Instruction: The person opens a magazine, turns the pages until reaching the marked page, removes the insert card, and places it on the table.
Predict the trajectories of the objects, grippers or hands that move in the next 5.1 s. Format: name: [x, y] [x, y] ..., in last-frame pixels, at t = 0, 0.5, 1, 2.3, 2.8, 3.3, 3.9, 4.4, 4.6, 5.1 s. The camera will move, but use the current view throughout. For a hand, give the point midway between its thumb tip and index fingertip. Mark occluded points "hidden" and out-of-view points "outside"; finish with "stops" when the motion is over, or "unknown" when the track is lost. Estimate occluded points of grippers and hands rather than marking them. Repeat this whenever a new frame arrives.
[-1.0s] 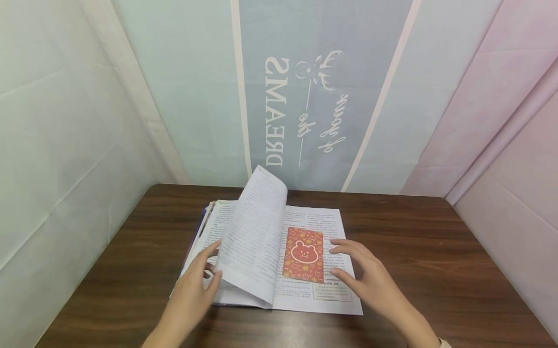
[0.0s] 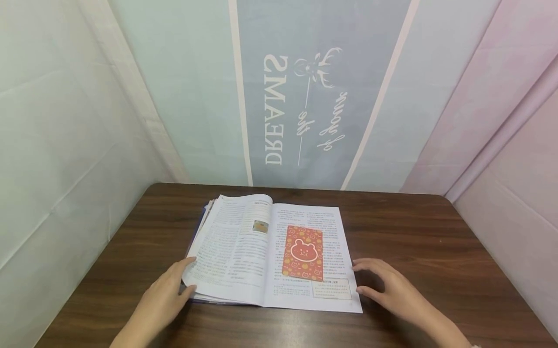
red card with cartoon bear: [303, 252] [303, 252] [303, 252] [303, 252] [301, 253] [303, 254] [305, 250] [327, 252] [342, 255] [371, 259]
right hand: [360, 283] [361, 291] [361, 291] [320, 234] [308, 231] [304, 236] [306, 225] [328, 226] [343, 227] [369, 231]

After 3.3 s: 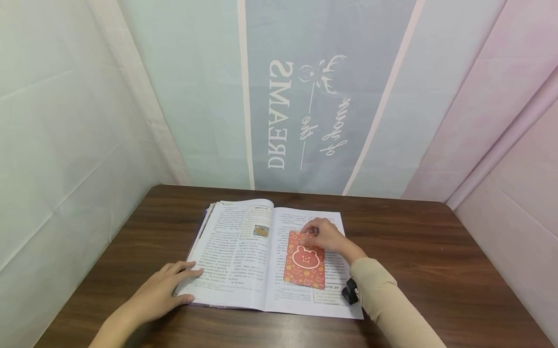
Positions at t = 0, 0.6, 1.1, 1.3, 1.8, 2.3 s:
red card with cartoon bear: [305, 258] [307, 254] [329, 256] [344, 259] [373, 263] [375, 264]
right hand: [305, 240] [308, 229] [329, 230] [345, 232] [370, 237] [372, 240]

